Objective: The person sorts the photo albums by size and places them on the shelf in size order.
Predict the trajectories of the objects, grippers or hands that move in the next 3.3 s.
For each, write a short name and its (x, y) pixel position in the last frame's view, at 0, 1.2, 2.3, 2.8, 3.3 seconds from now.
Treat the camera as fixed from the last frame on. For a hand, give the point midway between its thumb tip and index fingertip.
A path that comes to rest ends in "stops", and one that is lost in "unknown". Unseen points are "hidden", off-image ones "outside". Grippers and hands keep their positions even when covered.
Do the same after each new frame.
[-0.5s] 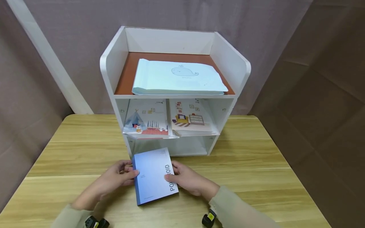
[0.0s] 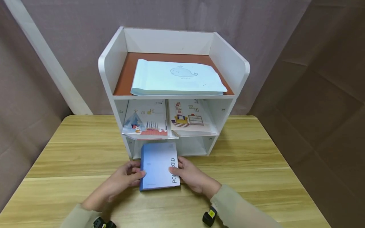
blue Polaroid photo album: (160, 166) (162, 161) (153, 153) (151, 151) (150, 150)
left hand: (150, 167) (153, 165) (147, 163) (147, 159) (147, 158)
right hand: (176, 162) (175, 168) (170, 163) (168, 160) (167, 160)

